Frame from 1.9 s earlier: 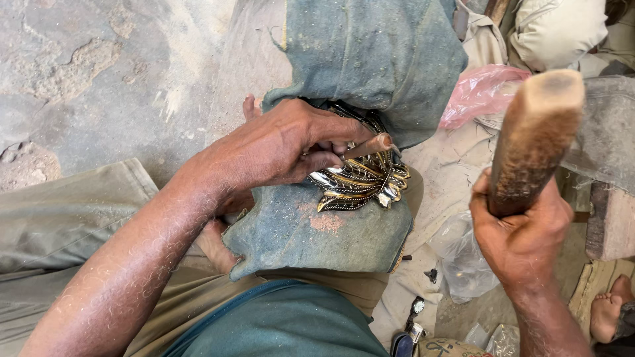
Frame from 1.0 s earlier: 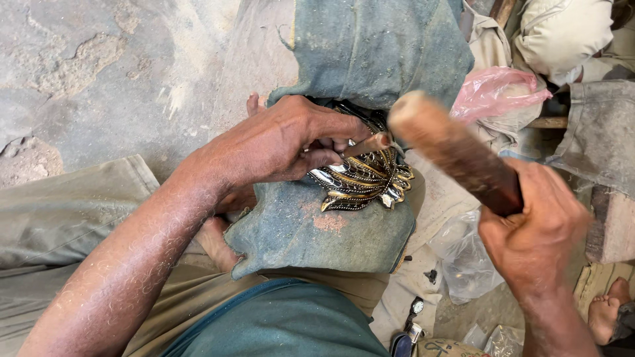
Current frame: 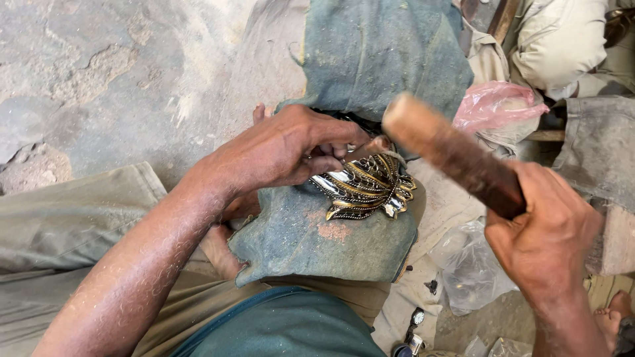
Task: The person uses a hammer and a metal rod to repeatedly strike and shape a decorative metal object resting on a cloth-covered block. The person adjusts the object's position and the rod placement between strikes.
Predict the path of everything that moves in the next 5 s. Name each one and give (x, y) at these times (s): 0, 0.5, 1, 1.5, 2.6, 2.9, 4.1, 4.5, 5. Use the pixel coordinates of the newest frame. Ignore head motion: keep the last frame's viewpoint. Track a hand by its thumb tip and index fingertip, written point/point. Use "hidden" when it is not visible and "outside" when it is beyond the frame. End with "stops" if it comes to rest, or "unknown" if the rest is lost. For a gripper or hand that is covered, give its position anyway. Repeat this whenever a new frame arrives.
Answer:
wooden mallet stick: (458, 159) (481, 188) (376, 247) (378, 241) (384, 242) (395, 249) (423, 12) (397, 58) (393, 62)
metal rod punch: (366, 150) (276, 95) (259, 167) (280, 200) (231, 156) (281, 121) (288, 86) (292, 84) (294, 90)
thin beige rope: (396, 157) (396, 157) (349, 155) (361, 171) (331, 209) stops
left hand: (335, 171)/(370, 145) (291, 135)/(286, 115) (271, 171)/(272, 156) (320, 190)/(310, 185) (235, 165)/(243, 145) (287, 140)/(281, 131) (304, 124)/(291, 99) (306, 123)/(295, 89) (303, 128)/(296, 91)
right hand: (489, 195)/(500, 170) (433, 222)/(444, 204) (358, 258)/(374, 236) (361, 257)/(370, 237) (367, 256)/(373, 238) (381, 260)/(386, 239) (452, 75)/(453, 4) (455, 93)/(433, 37) (446, 83)/(435, 43)

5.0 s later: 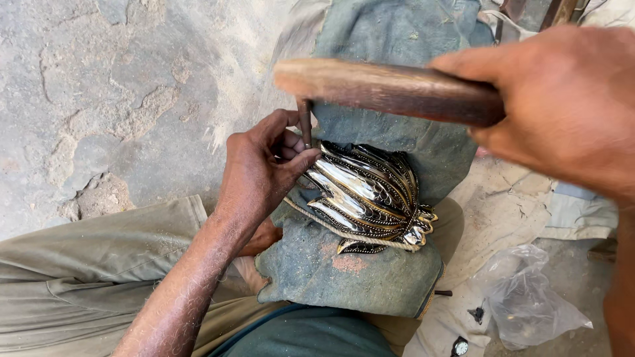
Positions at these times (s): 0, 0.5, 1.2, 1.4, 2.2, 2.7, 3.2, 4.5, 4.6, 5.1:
wooden mallet stick: (397, 90) (457, 41) (416, 60) (398, 112) (395, 118) (450, 97) (509, 95) (374, 57) (378, 53) (401, 31)
metal rod punch: (306, 123) (307, 125) (305, 129) (308, 136) (306, 137) (308, 147) (283, 119) (291, 119) stops
left hand: (316, 157)/(308, 123) (316, 161)/(310, 130) (317, 164)/(311, 127) (318, 164)/(309, 136) (314, 167)/(312, 125) (310, 170)/(315, 134) (307, 143)/(295, 122) (314, 139)/(288, 101) (314, 139)/(289, 101) (315, 139)/(296, 111)
right hand: (455, 107)/(438, 69) (450, 114)/(431, 69) (454, 125)/(456, 60) (460, 137)/(454, 77) (464, 158)/(459, 89) (465, 155)/(483, 115) (464, 165)/(483, 139) (438, 112)/(432, 23) (443, 121)/(425, 39) (407, 86)/(407, 5)

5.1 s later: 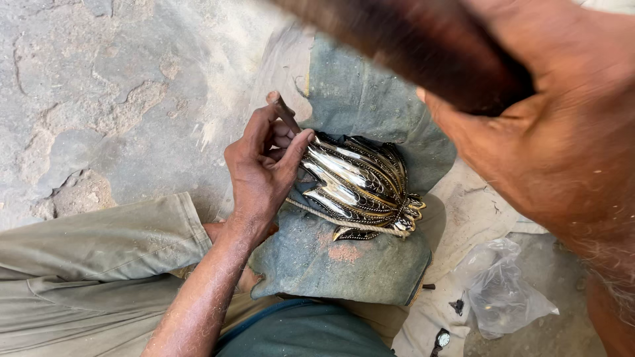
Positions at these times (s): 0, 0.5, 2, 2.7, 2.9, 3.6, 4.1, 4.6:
wooden mallet stick: (407, 35) (397, 37) (575, 243) (519, 218) (515, 210) (481, 197) (544, 191) (472, 191)
metal rod punch: (287, 115) (285, 117) (400, 176) (400, 176) (398, 171) (388, 165) (386, 158) (384, 155)
left hand: (307, 136)/(288, 108) (308, 135)/(290, 109) (380, 189)/(415, 163) (376, 188)/(413, 162) (375, 189)/(407, 162) (370, 179)/(403, 154) (368, 174)/(401, 147) (365, 172)/(396, 142)
right hand: (409, 85)/(415, 12) (408, 95)/(415, 44) (473, 274)/(506, 249) (469, 252)/(496, 242) (470, 249)/(494, 235) (468, 237)/(492, 222) (467, 236)/(492, 217) (465, 232)/(489, 215)

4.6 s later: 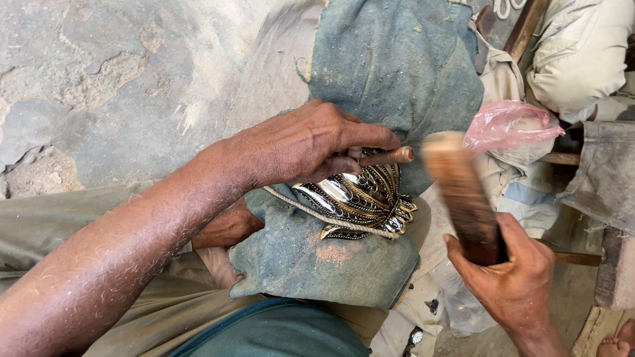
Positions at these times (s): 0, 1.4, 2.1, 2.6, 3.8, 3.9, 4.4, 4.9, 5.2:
wooden mallet stick: (464, 201) (452, 198) (519, 202) (468, 193) (525, 256) (530, 245) (586, 116) (534, 95) (481, 126)
metal rod punch: (386, 157) (382, 154) (378, 147) (375, 145) (383, 136) (382, 129) (377, 129) (352, 116) (366, 128)
left hand: (364, 173)/(401, 145) (358, 166)/(390, 145) (354, 160)/(389, 137) (349, 154)/(386, 134) (368, 162)/(393, 122) (367, 160)/(389, 119) (365, 162)/(384, 121) (355, 153)/(353, 104) (356, 159)/(376, 110)
right hand: (452, 241)/(478, 226) (447, 238)/(469, 229) (448, 227)/(467, 224) (443, 229)/(464, 218) (449, 246)/(498, 218) (446, 236)/(487, 202) (515, 186)/(541, 155) (529, 151)/(548, 100) (504, 185)/(536, 140)

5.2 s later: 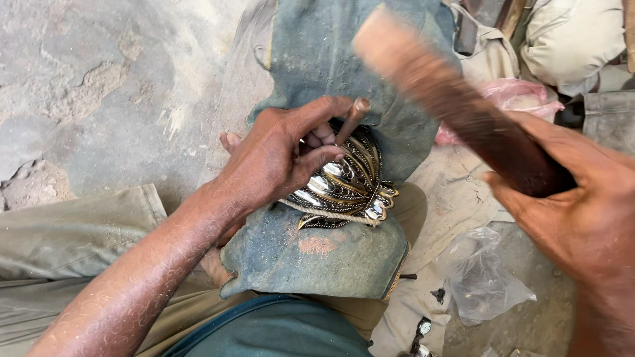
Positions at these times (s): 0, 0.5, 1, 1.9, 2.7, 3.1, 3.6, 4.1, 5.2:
wooden mallet stick: (466, 111) (512, 265) (451, 262) (432, 221) (473, 226) (488, 228) (457, 214) (487, 224) (507, 232)
metal rod punch: (351, 122) (317, 84) (419, 174) (416, 193) (414, 190) (410, 192) (411, 192) (411, 197) (411, 191)
left hand: (344, 153)/(358, 103) (326, 131)/(322, 80) (391, 196)/(422, 166) (392, 204)/(425, 180) (388, 196)/(428, 178) (389, 194)/(420, 182) (383, 191)/(418, 179) (380, 203)/(426, 182) (379, 197)/(423, 178)
right hand: (495, 169)/(521, 120) (437, 268)/(457, 264) (401, 264)/(413, 262) (417, 248)/(426, 238) (414, 247)/(432, 237) (425, 243)/(443, 236) (419, 244)/(429, 237) (441, 245)/(459, 239) (450, 246)/(469, 233)

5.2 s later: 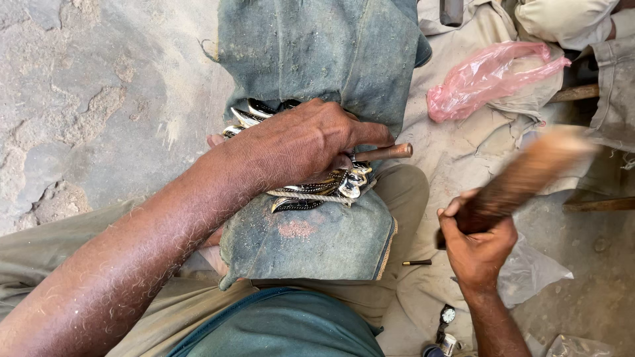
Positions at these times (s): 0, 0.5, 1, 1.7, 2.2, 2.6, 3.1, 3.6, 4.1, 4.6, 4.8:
wooden mallet stick: (511, 186) (468, 185) (519, 174) (536, 167) (515, 159) (518, 157) (573, 143) (496, 144) (592, 143) (483, 153) (483, 149)
metal rod punch: (383, 153) (383, 156) (380, 151) (381, 148) (373, 145) (376, 142) (372, 139) (368, 133) (363, 133) stops
left hand: (351, 164)/(393, 137) (347, 164)/(385, 137) (348, 161)/(374, 139) (349, 164)/(381, 136) (343, 162)/(368, 135) (347, 158)/(363, 134) (344, 158)/(359, 131) (340, 150)/(357, 123) (340, 149)/(355, 125) (334, 151)/(345, 128) (332, 150)/(343, 125)
right hand: (450, 211)/(470, 194) (462, 217)/(471, 196) (465, 210)/(484, 188) (483, 198)/(494, 183) (488, 196)/(498, 181) (491, 193)/(503, 184) (496, 187)/(511, 173) (502, 183)/(508, 160) (494, 179)/(511, 159) (508, 183)/(510, 164) (509, 176)/(511, 160)

